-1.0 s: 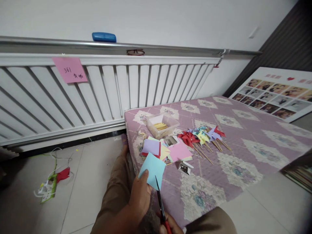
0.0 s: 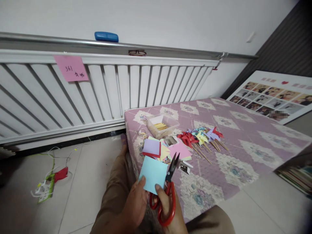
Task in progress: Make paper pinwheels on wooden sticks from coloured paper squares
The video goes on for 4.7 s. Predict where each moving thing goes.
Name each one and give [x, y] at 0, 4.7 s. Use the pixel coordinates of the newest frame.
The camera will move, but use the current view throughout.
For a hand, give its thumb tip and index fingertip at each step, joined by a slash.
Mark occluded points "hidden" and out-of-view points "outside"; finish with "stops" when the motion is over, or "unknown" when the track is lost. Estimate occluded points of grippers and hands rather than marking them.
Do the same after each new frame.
left hand: [146, 175]/[154, 173] [148, 169]/[148, 168]

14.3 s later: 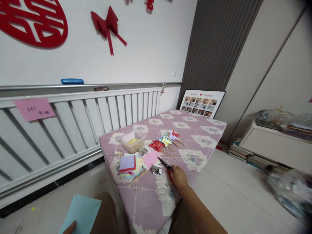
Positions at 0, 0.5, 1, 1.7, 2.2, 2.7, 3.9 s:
light blue paper square: hidden hidden [137, 187] [135, 187] [139, 205] [144, 191] [139, 189]
right hand: [172, 171]/[170, 169] [149, 186]/[148, 185] [151, 186]/[151, 182] [144, 199]/[143, 192] [145, 194]/[145, 196] [148, 188]/[147, 187] [145, 202]/[142, 200]

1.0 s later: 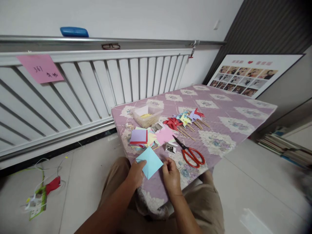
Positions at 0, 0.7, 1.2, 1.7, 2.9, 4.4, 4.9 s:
light blue paper square: [149, 162] [147, 161] [151, 179] [157, 167] [151, 163] [153, 166] [155, 167]
left hand: [149, 160]/[146, 157] [146, 161]/[145, 159] [151, 177]/[152, 175] [148, 171]/[153, 170] [151, 163]/[150, 160] unknown
right hand: [165, 163]/[165, 159] [156, 174]/[156, 167] [158, 170]/[157, 171] [161, 165]/[161, 164] [157, 176]/[154, 174] [157, 171]/[156, 177] [158, 172]/[158, 179]

